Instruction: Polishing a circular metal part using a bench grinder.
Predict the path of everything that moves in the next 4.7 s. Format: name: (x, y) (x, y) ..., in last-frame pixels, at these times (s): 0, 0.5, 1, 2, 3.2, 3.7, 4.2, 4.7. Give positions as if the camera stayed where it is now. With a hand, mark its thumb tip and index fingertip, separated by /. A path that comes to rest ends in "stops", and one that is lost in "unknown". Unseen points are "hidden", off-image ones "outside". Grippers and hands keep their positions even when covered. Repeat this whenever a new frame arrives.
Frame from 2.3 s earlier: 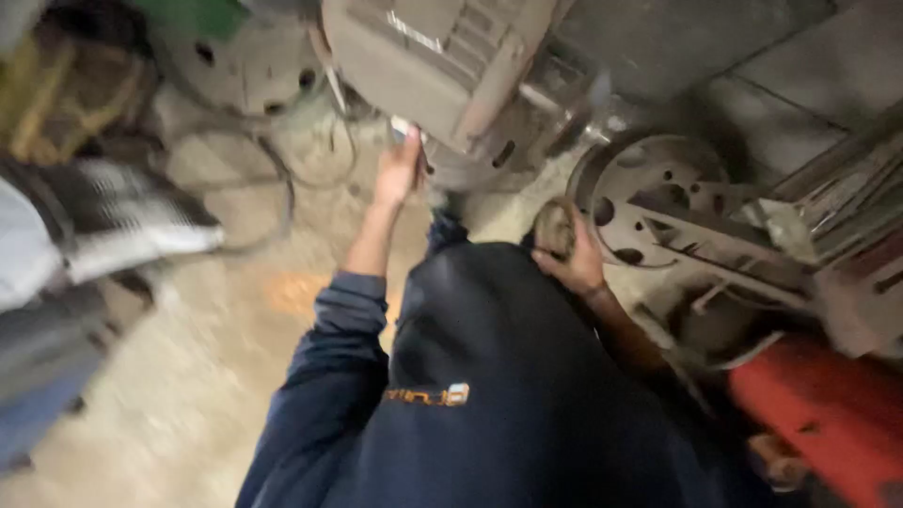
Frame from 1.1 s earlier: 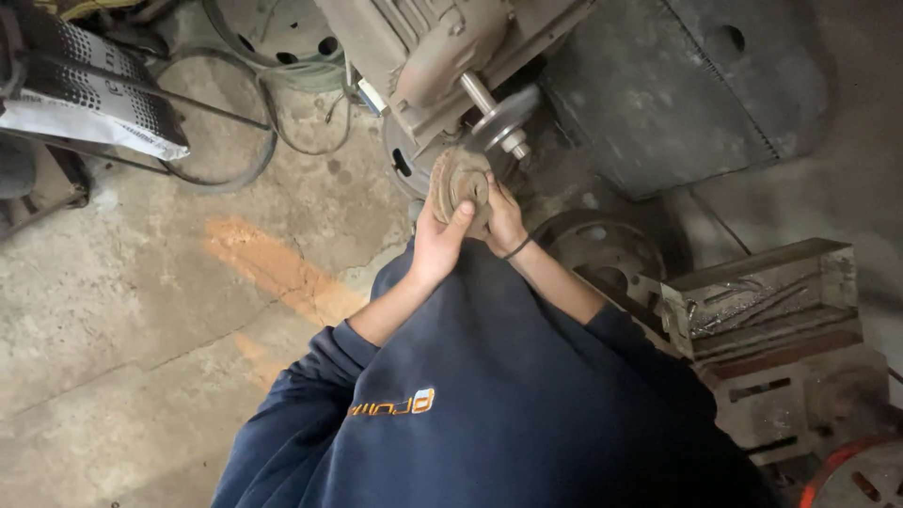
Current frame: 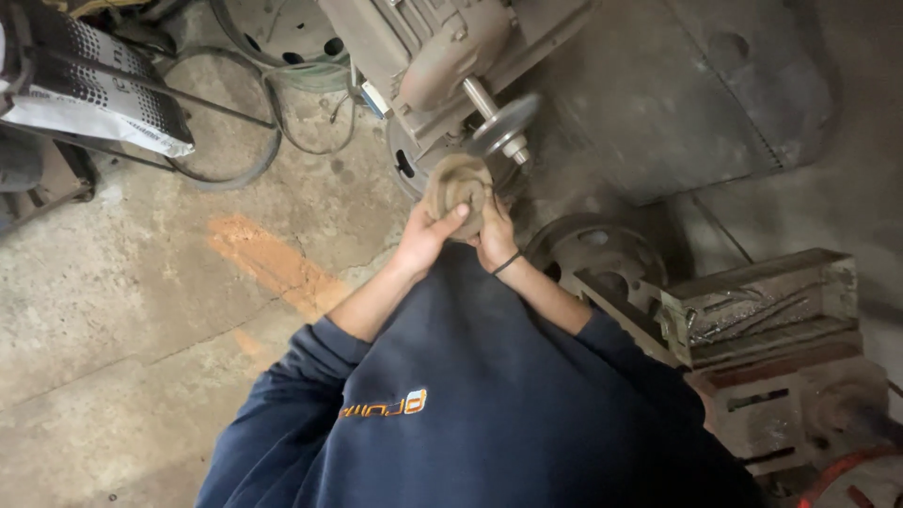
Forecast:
round rusty metal pulley: (460, 190) (467, 182) (471, 180) (477, 192) (478, 170) (476, 193) (466, 190) (472, 180)
left hand: (466, 209)/(466, 182) (478, 199)/(465, 159) (483, 195)/(471, 157) (493, 208)/(479, 167) (488, 171)/(488, 155) (469, 197)/(481, 178) (480, 207)/(451, 156) (478, 198)/(470, 156)
right hand: (491, 189)/(473, 181) (497, 179)/(479, 168) (501, 179)/(485, 167) (500, 193)/(484, 183) (514, 179)/(486, 175) (537, 182)/(486, 177) (509, 171)/(470, 166) (518, 172)/(482, 168)

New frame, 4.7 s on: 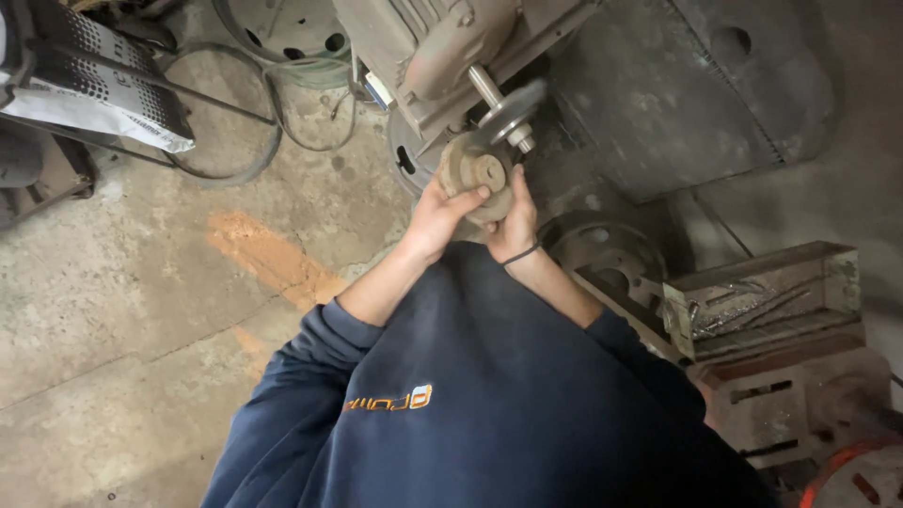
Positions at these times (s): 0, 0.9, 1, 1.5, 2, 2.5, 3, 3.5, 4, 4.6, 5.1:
round rusty metal pulley: (477, 175) (484, 177) (483, 179) (483, 173) (482, 191) (483, 173) (472, 201) (479, 179) (485, 175) (491, 208) (473, 194)
left hand: (483, 192)/(475, 151) (494, 192)/(494, 169) (497, 191)/(494, 162) (492, 181)/(498, 166) (474, 208)/(485, 184) (496, 202)/(489, 165) (460, 220)/(474, 184) (493, 209)/(465, 141) (492, 195)/(486, 128) (478, 233)/(490, 179) (479, 217)/(473, 173)
right hand: (523, 168)/(486, 163) (527, 178)/(494, 175) (525, 181)/(491, 177) (520, 185)/(484, 188) (522, 185)/(490, 181) (517, 186)/(488, 180) (510, 186)/(476, 187) (521, 170)/(478, 161) (525, 175)/(487, 167) (528, 206)/(482, 208) (519, 172)/(481, 166)

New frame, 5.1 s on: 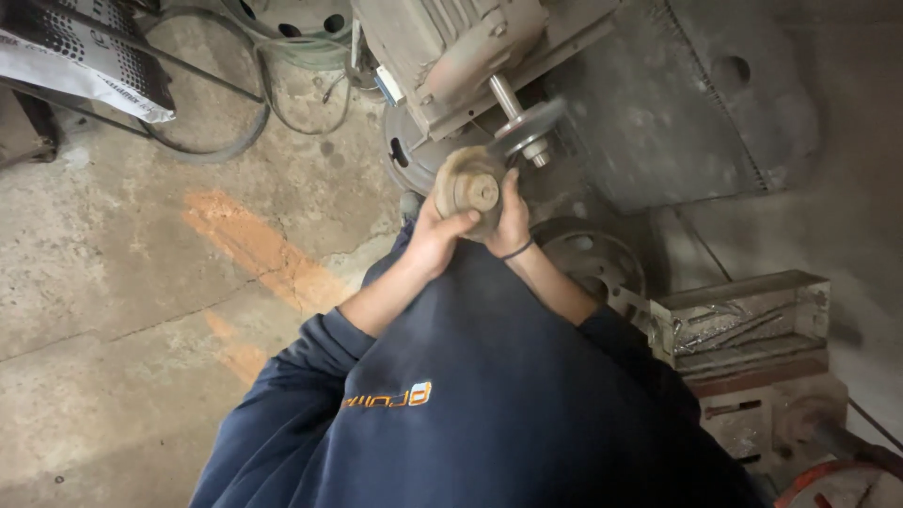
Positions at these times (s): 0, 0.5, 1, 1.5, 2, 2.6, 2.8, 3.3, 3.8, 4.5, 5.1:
round rusty metal pulley: (471, 192) (486, 189) (489, 183) (474, 196) (486, 174) (495, 164) (476, 195) (476, 174) (475, 192) (490, 188) (498, 176)
left hand: (478, 216)/(475, 171) (483, 212)/(486, 170) (484, 208)/(490, 170) (468, 209)/(473, 170) (496, 210)/(488, 148) (485, 182)/(501, 154) (460, 207)/(476, 180) (471, 189)/(472, 143) (465, 203)/(476, 169) (493, 232)/(478, 177) (506, 211)/(483, 146)
right hand: (518, 173)/(479, 163) (530, 187)/(497, 171) (536, 187)/(500, 169) (516, 181)/(485, 170) (521, 178)/(486, 162) (518, 195)/(474, 188) (535, 190)/(495, 179) (514, 160)/(480, 151) (515, 180)/(486, 169) (522, 196)/(491, 178) (521, 194)/(486, 172)

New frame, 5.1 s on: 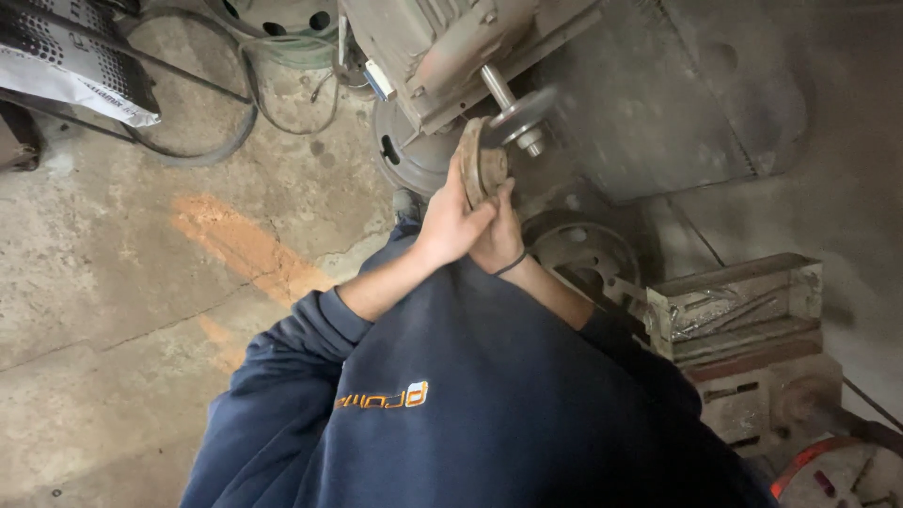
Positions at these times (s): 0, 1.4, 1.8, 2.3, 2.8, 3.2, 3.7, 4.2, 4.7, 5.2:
round rusty metal pulley: (483, 167) (472, 170) (487, 172) (487, 174) (481, 163) (483, 155) (476, 178) (471, 169) (451, 157) (456, 152)
left hand: (490, 201)/(465, 137) (476, 207)/(458, 156) (487, 205)/(469, 156) (488, 212)/(466, 156) (479, 203)/(463, 139) (479, 181)/(473, 121) (471, 216)/(465, 160) (466, 180)/(471, 139) (445, 177)/(439, 131) (448, 171)/(446, 131)
right hand: (506, 184)/(471, 163) (496, 187)/(477, 177) (512, 191)/(489, 183) (511, 193)/(491, 178) (502, 184)/(475, 165) (494, 183)/(460, 187) (505, 197)/(479, 179) (497, 190)/(484, 169) (482, 179)/(470, 158) (483, 175)/(468, 156)

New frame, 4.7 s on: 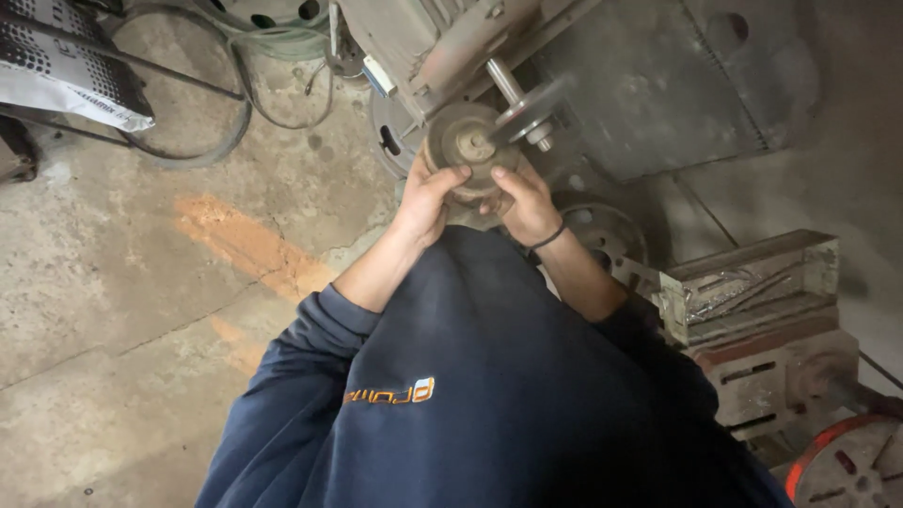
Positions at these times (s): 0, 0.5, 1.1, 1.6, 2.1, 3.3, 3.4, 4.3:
round rusty metal pulley: (470, 148) (474, 143) (489, 146) (468, 132) (492, 141) (472, 175) (471, 166) (487, 150)
left hand: (467, 169)/(457, 122) (469, 163)/(464, 122) (482, 165)/(483, 116) (461, 155)/(457, 105) (489, 158)/(485, 105) (465, 207)/(456, 150) (465, 199)/(453, 141) (493, 178)/(491, 106)
right hand: (502, 168)/(487, 148) (503, 165)/(486, 146) (513, 172)/(502, 149) (492, 158)/(481, 132) (518, 160)/(498, 148) (491, 208)/(486, 171) (488, 199)/(476, 170) (506, 180)/(488, 169)

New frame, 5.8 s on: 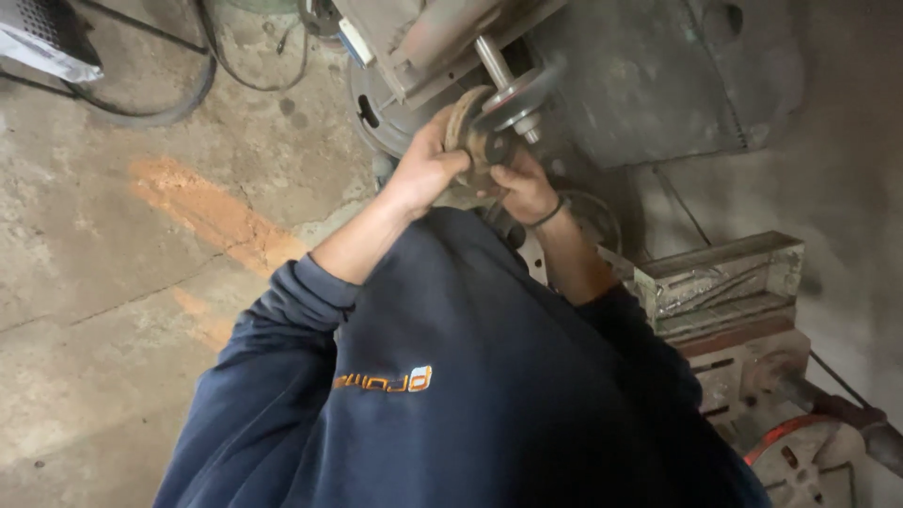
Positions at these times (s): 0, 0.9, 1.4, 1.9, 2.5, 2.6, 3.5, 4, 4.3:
round rusty metal pulley: (477, 135) (481, 144) (480, 142) (478, 145) (480, 152) (480, 148) (483, 142) (453, 159) (462, 168)
left hand: (466, 164)/(478, 104) (473, 164)/(486, 98) (480, 182)/(476, 111) (472, 176)/(479, 109) (466, 171)/(477, 108) (472, 180)/(477, 114) (477, 167)/(485, 110) (438, 186)/(451, 136) (453, 196)/(461, 150)
right hand: (497, 165)/(484, 132) (507, 169)/(484, 134) (496, 182)/(473, 165) (493, 185)/(476, 169) (493, 184)/(475, 172) (493, 187)/(476, 173) (492, 179)/(468, 170) (481, 192)/(473, 147) (472, 180)/(467, 133)

